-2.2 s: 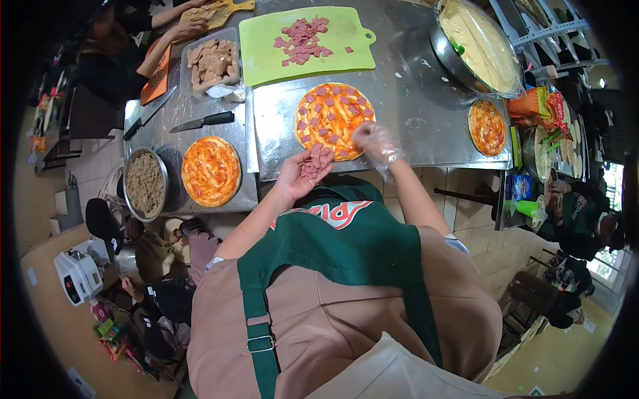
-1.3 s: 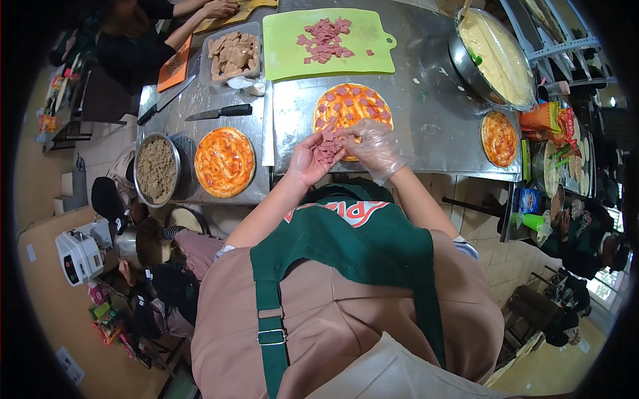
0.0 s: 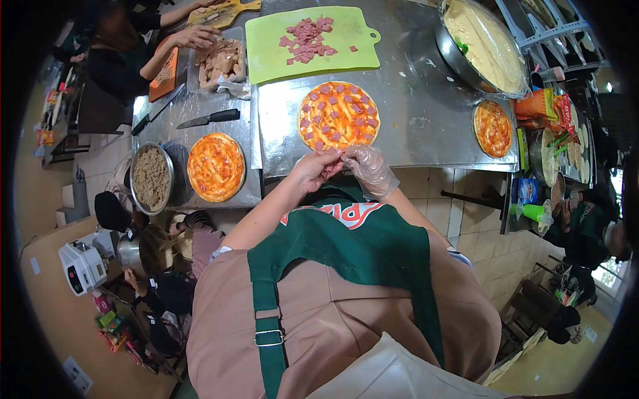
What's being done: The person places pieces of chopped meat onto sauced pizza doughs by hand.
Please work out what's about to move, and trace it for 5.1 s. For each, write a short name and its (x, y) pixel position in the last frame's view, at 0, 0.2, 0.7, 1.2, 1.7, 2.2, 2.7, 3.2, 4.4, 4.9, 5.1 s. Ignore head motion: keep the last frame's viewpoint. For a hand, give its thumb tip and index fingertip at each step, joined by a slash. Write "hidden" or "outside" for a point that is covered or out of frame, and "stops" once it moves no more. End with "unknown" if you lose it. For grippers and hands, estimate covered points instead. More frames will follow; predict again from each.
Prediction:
handful of chopped pink meat: (329, 168) (329, 169) (318, 163) (318, 160) (320, 162) (323, 168) (339, 159) (325, 149) (299, 167) (315, 156) (321, 157)
left hand: (337, 150)/(340, 155) (336, 153)/(339, 158) (318, 149)/(322, 152) (317, 146)/(322, 149) (319, 145)/(326, 148) (330, 155)/(331, 159) (353, 176)/(356, 168) (331, 134)/(336, 137) (298, 148)/(305, 149) (316, 142)/(320, 146) (324, 143)/(329, 146)
right hand: (346, 158)/(349, 156) (344, 162)/(348, 159) (368, 126)/(372, 126) (355, 130)/(359, 127) (353, 142)/(356, 143) (338, 150)/(336, 143) (340, 161)/(343, 156) (342, 135)/(345, 132) (344, 107)/(345, 103) (329, 137)/(327, 134) (334, 139)/(336, 143)

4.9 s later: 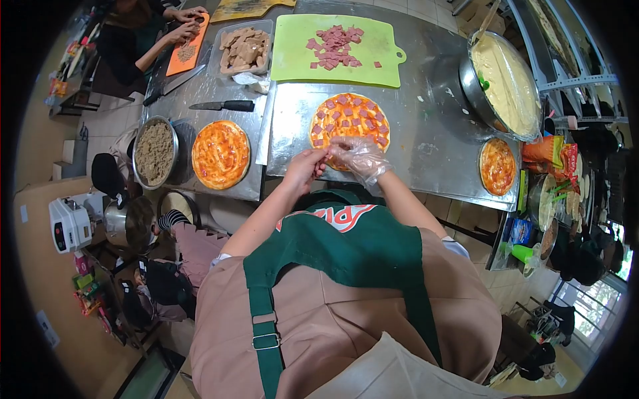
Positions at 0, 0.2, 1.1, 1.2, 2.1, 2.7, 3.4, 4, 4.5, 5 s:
handful of chopped pink meat: (321, 164) (327, 165) (315, 156) (316, 160) (321, 163) (324, 173) (320, 171) (323, 171) (308, 166) (315, 161)
left hand: (325, 150)/(328, 154) (332, 152)/(337, 156) (309, 141)/(326, 139) (314, 142)/(330, 141) (321, 148)/(330, 151) (329, 156)/(334, 162) (325, 158)/(330, 160) (329, 155)/(332, 157) (300, 146)/(317, 149) (306, 142)/(325, 144)
right hand: (338, 148)/(337, 143) (343, 150)/(344, 154) (337, 142)/(338, 138) (330, 149)/(332, 142) (343, 150)/(342, 150) (338, 168)/(338, 165) (366, 144)/(368, 146) (339, 159)/(337, 155) (347, 132)/(353, 134) (327, 157)/(328, 152)

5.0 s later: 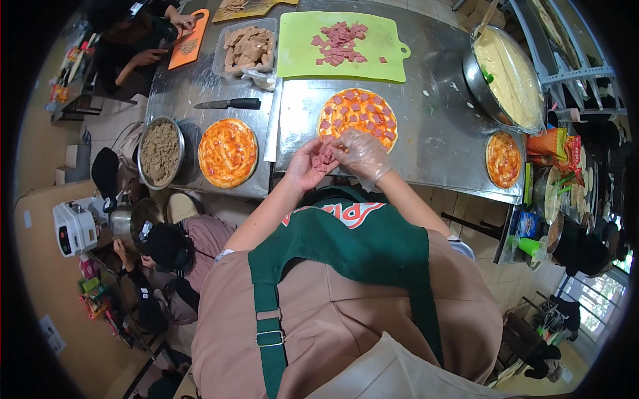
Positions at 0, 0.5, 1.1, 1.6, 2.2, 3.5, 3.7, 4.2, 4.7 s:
handful of chopped pink meat: (324, 157) (322, 163) (316, 163) (348, 177) (455, 192) (501, 162) (501, 170) (502, 169) (485, 164)
left hand: (315, 137)/(334, 139) (320, 147)/(330, 145) (309, 140)/(328, 145) (350, 149)/(370, 161) (463, 178)/(465, 183) (506, 155)/(506, 159) (507, 161)/(506, 165) (505, 160)/(505, 162) (487, 153)/(488, 155)
right hand: (338, 152)/(338, 146) (369, 131)/(371, 135) (330, 158)/(330, 151) (353, 176)/(352, 169) (474, 188)/(472, 180) (514, 163)/(513, 160) (516, 169)/(516, 166) (514, 165)/(512, 163) (496, 141)/(495, 140)

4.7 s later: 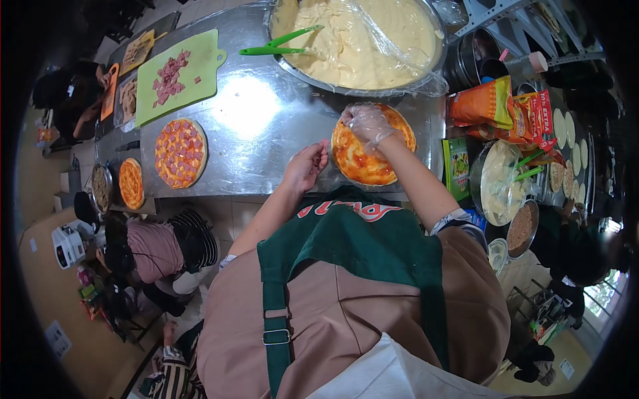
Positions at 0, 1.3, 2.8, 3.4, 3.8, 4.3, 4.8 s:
handful of chopped pink meat: (318, 160) (317, 160) (338, 163) (331, 165) (351, 165) (335, 159) (355, 165)
left hand: (319, 144)/(326, 145) (321, 143)/(327, 145) (347, 146)/(351, 148) (338, 149)/(340, 151) (359, 149)/(362, 154) (326, 133)/(347, 133) (349, 136)/(370, 147)
right hand: (345, 121)/(347, 119) (382, 112)/(383, 109) (359, 148)/(359, 148) (392, 116)/(399, 115) (374, 149)/(374, 149) (396, 120)/(401, 114) (365, 155)/(363, 148)

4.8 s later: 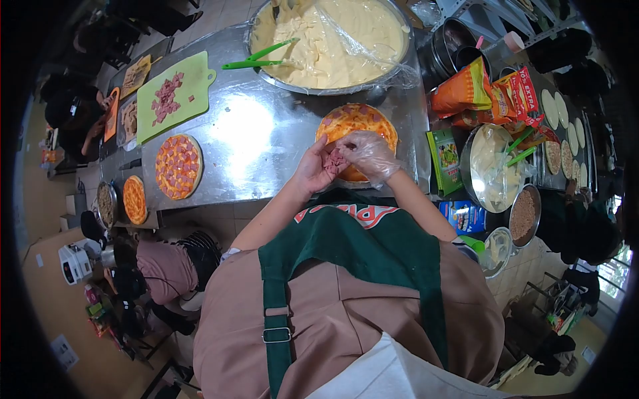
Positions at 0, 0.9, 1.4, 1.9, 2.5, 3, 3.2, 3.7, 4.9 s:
handful of chopped pink meat: (333, 160) (310, 148) (318, 143) (337, 154) (338, 158) (342, 159) (345, 161) (343, 171) (309, 157)
left hand: (325, 133)/(347, 141) (318, 136)/(320, 137) (326, 132)/(323, 135) (352, 143)/(356, 147) (350, 148)/(349, 152) (356, 149)/(353, 154) (359, 150)/(358, 154) (355, 156)/(358, 159) (317, 149)/(315, 153)
right hand: (343, 149)/(342, 144) (371, 149)/(367, 144) (366, 145)/(366, 139) (363, 146)/(363, 138) (393, 122)/(393, 120) (370, 148)/(368, 145) (367, 153)/(366, 149) (369, 161)/(369, 156) (395, 137)/(398, 139)

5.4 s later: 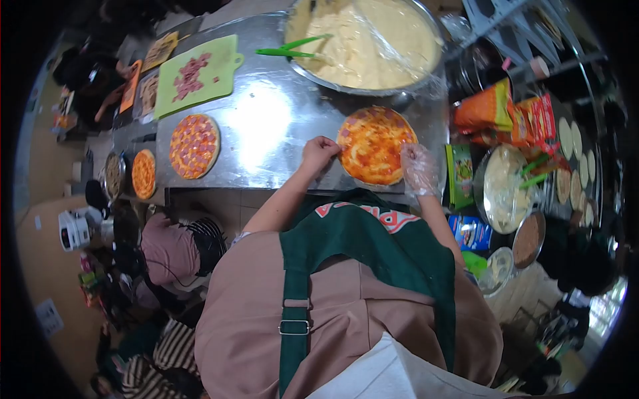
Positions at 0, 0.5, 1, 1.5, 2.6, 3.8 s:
handful of chopped pink meat: (330, 152) (321, 163) (269, 192) (238, 196) (291, 180) (309, 177)
left hand: (341, 148)/(335, 149) (314, 146)/(326, 154) (250, 173)/(264, 178) (230, 181)/(236, 183) (299, 164)/(303, 166) (316, 163)/(322, 167)
right hand: (408, 150)/(408, 152) (310, 179)/(311, 171) (264, 200)/(261, 195) (232, 180)/(237, 176) (347, 161)/(350, 162) (354, 167)/(359, 169)

